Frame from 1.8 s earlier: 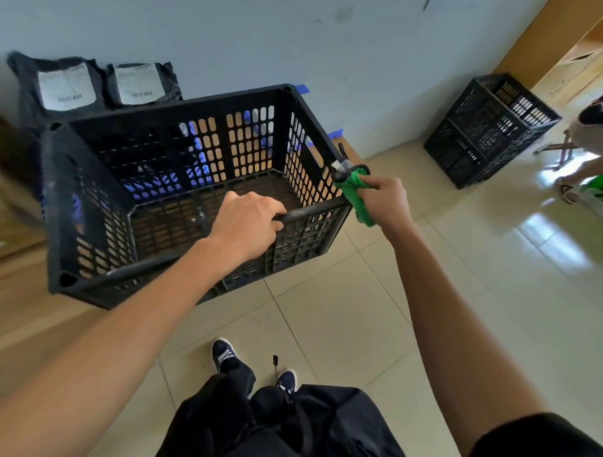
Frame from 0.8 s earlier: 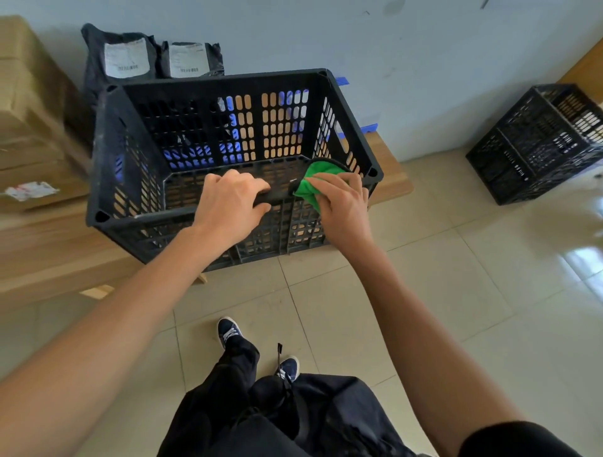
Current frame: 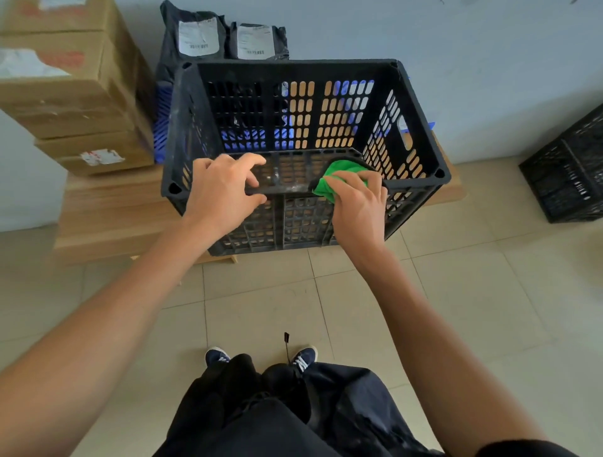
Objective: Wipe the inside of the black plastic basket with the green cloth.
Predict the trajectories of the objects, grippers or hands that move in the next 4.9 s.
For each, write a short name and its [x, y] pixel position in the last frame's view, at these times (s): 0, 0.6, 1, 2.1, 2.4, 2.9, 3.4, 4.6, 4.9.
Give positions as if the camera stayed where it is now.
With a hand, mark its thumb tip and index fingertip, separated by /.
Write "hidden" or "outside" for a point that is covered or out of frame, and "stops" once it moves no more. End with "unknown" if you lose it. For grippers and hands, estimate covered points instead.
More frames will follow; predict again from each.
green cloth: [341, 178] [280, 182] [245, 183] [298, 180] [332, 179] [413, 177] [288, 186] [161, 153] [174, 115]
black plastic basket: [297, 155] [296, 152] [296, 149] [297, 150] [296, 154] [299, 155] [296, 146] [296, 146] [298, 134]
left hand: [265, 197]/[261, 159] [216, 201]/[205, 145] [186, 216]/[173, 158] [200, 215]/[201, 172] [271, 228]/[276, 197] [286, 219]/[286, 188] [244, 234]/[242, 213] [152, 180]/[153, 188] [181, 162]/[165, 150]
right hand: [340, 197]/[331, 180] [287, 204]/[272, 183] [252, 206]/[234, 186] [300, 202]/[287, 191] [331, 198]/[322, 183] [416, 193]/[407, 175] [297, 196]/[284, 182] [168, 146]/[157, 141] [174, 104]/[165, 103]

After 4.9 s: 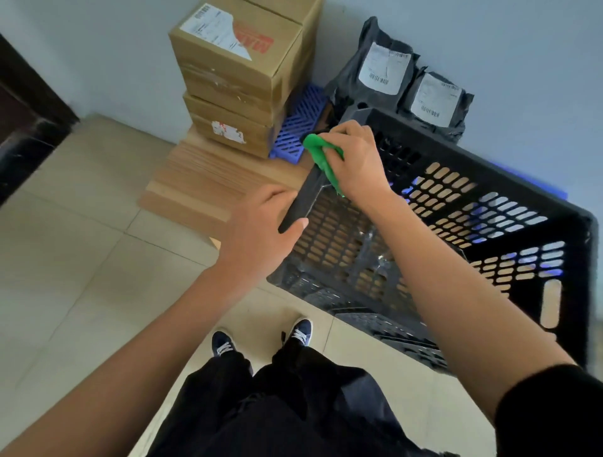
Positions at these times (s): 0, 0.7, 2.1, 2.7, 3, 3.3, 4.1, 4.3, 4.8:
green cloth: [322, 157] [320, 176] [343, 137] [320, 199] [323, 188] [341, 141] [320, 199] [327, 183] [327, 171]
black plastic basket: [433, 245] [437, 247] [430, 239] [418, 230] [417, 233] stops
left hand: [303, 219]/[295, 194] [292, 212]/[294, 192] [324, 160]/[332, 138] [326, 161]/[335, 140] [324, 162]/[334, 141] [326, 161]/[331, 147] [326, 160]/[333, 141] stops
right hand: [330, 149]/[321, 140] [326, 169]/[318, 154] [352, 137]/[352, 126] [328, 200]/[323, 195] [330, 192]/[325, 184] [351, 142]/[347, 129] [326, 197]/[324, 191] [334, 183]/[327, 177] [334, 173]/[327, 164]

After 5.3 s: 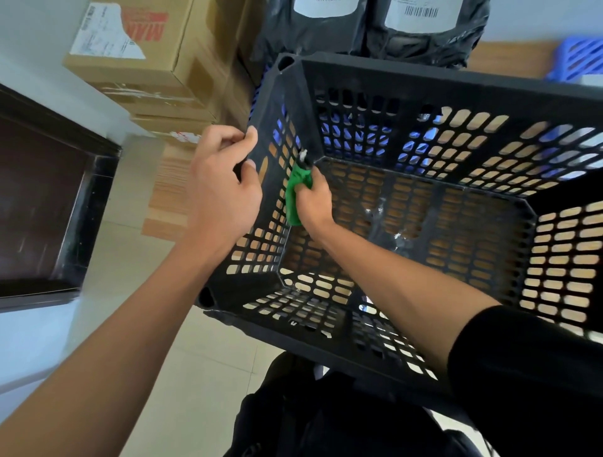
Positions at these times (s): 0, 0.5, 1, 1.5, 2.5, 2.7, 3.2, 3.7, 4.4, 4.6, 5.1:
green cloth: [297, 191] [297, 191] [283, 233] [277, 229] [251, 258] [250, 258] [267, 262] [248, 261] [303, 179] [296, 188] [287, 253]
black plastic basket: [407, 229] [399, 228] [402, 236] [394, 242] [378, 240] [372, 238] [368, 237] [371, 244] [366, 242] [365, 240] [371, 244]
left hand: [247, 160]/[252, 129] [242, 160]/[248, 127] [244, 160]/[251, 129] [211, 229]/[214, 196] [207, 217]/[214, 186] stops
right hand: [297, 192]/[293, 175] [303, 203]/[297, 177] [293, 236]/[280, 209] [280, 229]/[277, 209] [243, 252]/[249, 229] [250, 258]/[248, 232] [281, 273]/[271, 268] [255, 268]/[236, 246] [308, 186]/[311, 163] [308, 199]/[297, 191] [298, 254]/[289, 254]

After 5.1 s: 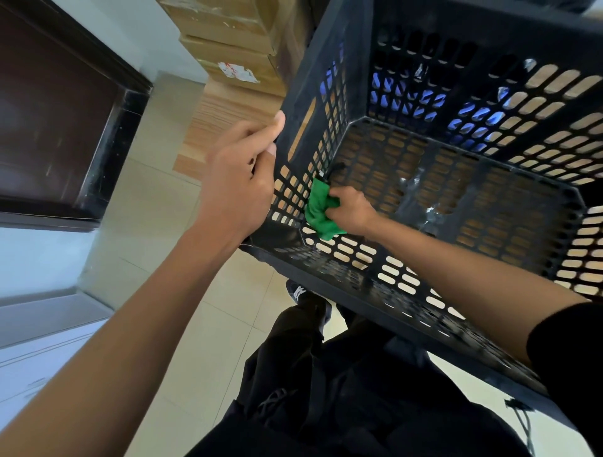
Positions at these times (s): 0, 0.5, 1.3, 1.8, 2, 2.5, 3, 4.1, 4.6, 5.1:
green cloth: [321, 209] [373, 150] [364, 136] [384, 153] [377, 151] [411, 159] [424, 165] [436, 184] [423, 183] [390, 146]
black plastic basket: [441, 198] [445, 199] [432, 198] [432, 204] [433, 204] [428, 208] [427, 211] [426, 212] [425, 215] [429, 211]
left hand: [266, 146]/[275, 116] [355, 198]/[357, 193] [345, 229]/[358, 202] [354, 230]/[357, 198] [350, 229]/[358, 198] [349, 231]/[356, 199] [357, 229]/[357, 199] [353, 234]/[357, 200] [352, 231]/[355, 199] [359, 231]/[356, 199]
right hand: [333, 212]/[324, 210] [379, 154]/[383, 132] [380, 145]/[372, 124] [389, 161]/[395, 126] [360, 163]/[351, 138] [405, 174]/[395, 164] [431, 179]/[430, 152] [450, 206]/[435, 185] [427, 192]/[431, 172] [374, 165]/[379, 135]

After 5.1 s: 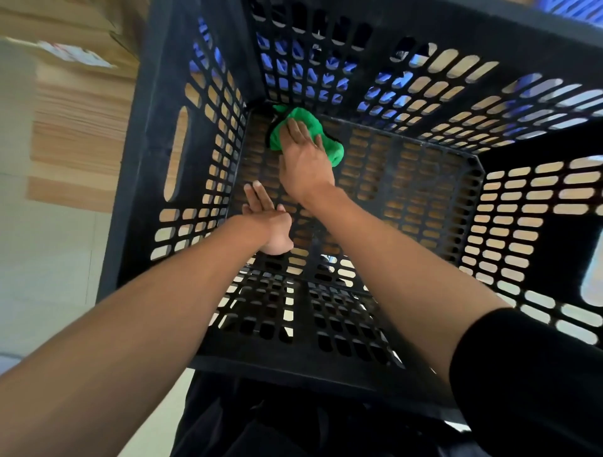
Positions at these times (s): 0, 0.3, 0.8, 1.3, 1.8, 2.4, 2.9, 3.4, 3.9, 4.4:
green cloth: [301, 135] [313, 141] [314, 136] [375, 150] [308, 134] [424, 170] [320, 206] [309, 149] [311, 252] [329, 186]
left hand: [287, 238]/[277, 200] [288, 238]/[277, 201] [291, 239]/[278, 203] [291, 238]/[277, 202] [291, 238]/[277, 203] [291, 237]/[276, 202] [289, 235]/[276, 204] [281, 229]/[279, 199] [270, 225]/[279, 194] [265, 222]/[274, 200]
right hand: [288, 159]/[287, 123] [301, 161]/[311, 123] [302, 152]/[308, 116] [377, 169]/[388, 138] [308, 152]/[306, 116] [442, 189]/[444, 150] [335, 224]/[319, 200] [326, 164]/[309, 136] [328, 261]/[303, 248] [341, 193]/[325, 171]

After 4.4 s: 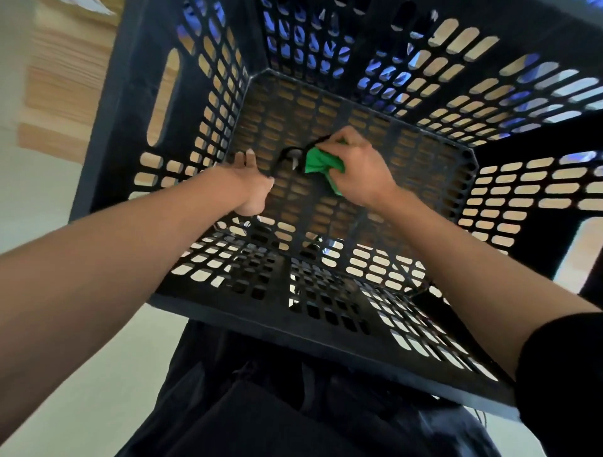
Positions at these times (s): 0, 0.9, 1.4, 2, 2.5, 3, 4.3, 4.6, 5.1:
green cloth: [322, 163] [310, 123] [275, 137] [355, 176] [343, 190] [348, 267] [373, 220] [381, 177] [389, 172]
left hand: [255, 192]/[267, 173] [257, 210]/[259, 176] [251, 203]/[259, 177] [278, 191]/[278, 175] [284, 196]/[314, 179] [285, 199]/[315, 176] [309, 190]/[320, 171] [337, 149]/[348, 123] [380, 185]/[403, 168]
right hand: [334, 171]/[320, 148] [316, 135]/[319, 106] [296, 153]/[271, 133] [369, 179]/[348, 162] [366, 201]/[341, 193] [367, 259]/[335, 259] [384, 220]/[371, 202] [404, 191]/[411, 170] [549, 201]/[557, 169]

